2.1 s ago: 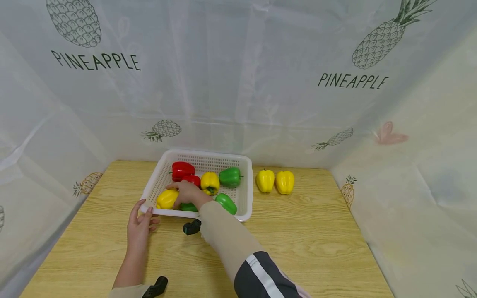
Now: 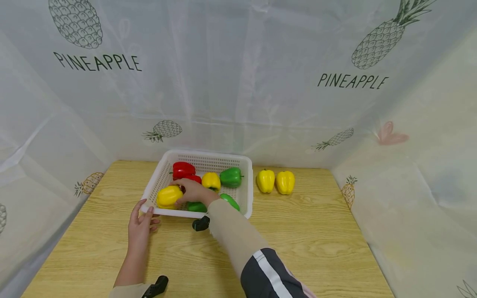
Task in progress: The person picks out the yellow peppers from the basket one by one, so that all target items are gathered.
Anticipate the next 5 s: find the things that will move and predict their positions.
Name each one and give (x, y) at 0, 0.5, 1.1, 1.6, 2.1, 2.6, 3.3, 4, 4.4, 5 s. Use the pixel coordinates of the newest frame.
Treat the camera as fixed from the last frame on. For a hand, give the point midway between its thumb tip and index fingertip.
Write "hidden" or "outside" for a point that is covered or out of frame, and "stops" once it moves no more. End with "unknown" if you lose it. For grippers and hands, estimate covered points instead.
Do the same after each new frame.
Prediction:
yellow bell pepper: (170, 196) (170, 196) (180, 194) (187, 195) (198, 193) (210, 193) (230, 198) (251, 201) (260, 203) (274, 205)
right hand: (169, 198) (170, 194) (178, 191) (185, 192) (197, 190) (213, 188) (234, 193) (254, 198) (263, 201) (276, 202)

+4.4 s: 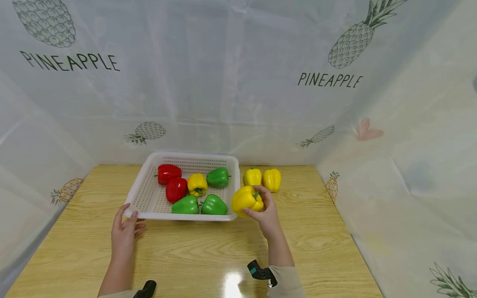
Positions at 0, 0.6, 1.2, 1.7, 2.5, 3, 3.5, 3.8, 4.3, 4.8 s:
yellow bell pepper: (247, 201) (260, 202) (269, 204) (275, 199) (285, 191) (289, 188) (291, 184) stops
right hand: (249, 199) (263, 200) (273, 201) (277, 197) (289, 188) (293, 183) (297, 179) (297, 178) (301, 178) (301, 180)

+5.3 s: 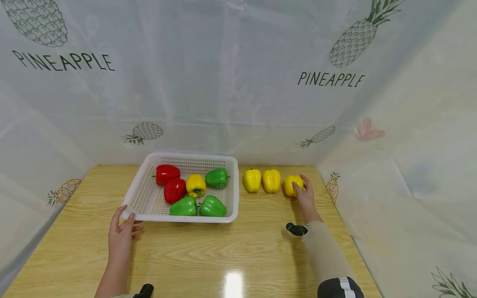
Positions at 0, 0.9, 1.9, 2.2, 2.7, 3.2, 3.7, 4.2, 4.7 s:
right hand: (301, 179) (296, 182) (296, 178) (297, 178) (297, 179) (297, 179) (298, 180) (297, 172) (281, 167)

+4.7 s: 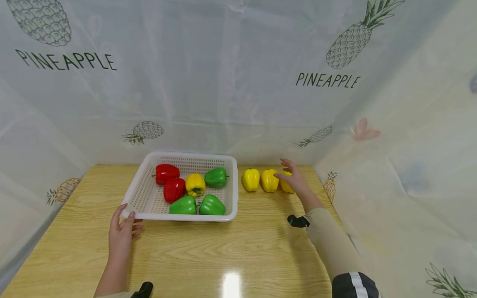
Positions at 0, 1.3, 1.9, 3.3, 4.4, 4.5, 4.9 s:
right hand: (280, 167) (230, 183) (220, 181) (198, 176) (195, 181) stops

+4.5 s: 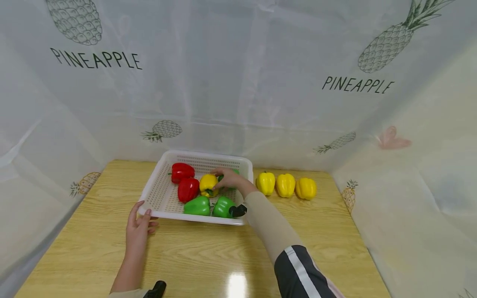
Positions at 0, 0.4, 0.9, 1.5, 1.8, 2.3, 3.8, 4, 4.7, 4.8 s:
yellow bell pepper: (209, 185) (210, 186) (209, 186) (209, 188) (210, 188) (211, 188) (225, 188) (228, 192) (240, 189) (242, 190)
right hand: (210, 182) (210, 183) (209, 184) (209, 185) (209, 184) (210, 183) (224, 181) (228, 185) (245, 181) (246, 185)

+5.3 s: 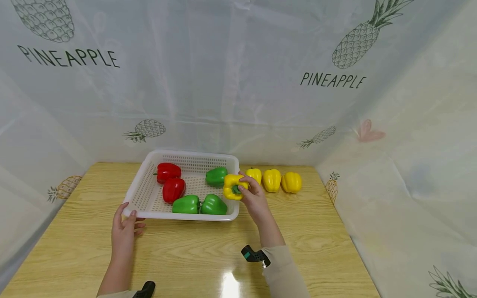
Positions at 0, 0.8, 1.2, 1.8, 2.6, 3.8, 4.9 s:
yellow bell pepper: (236, 187) (256, 190) (263, 191) (275, 195) (285, 198) (299, 198) (313, 189)
right hand: (240, 186) (257, 193) (265, 194) (276, 198) (290, 196) (305, 193) (321, 185)

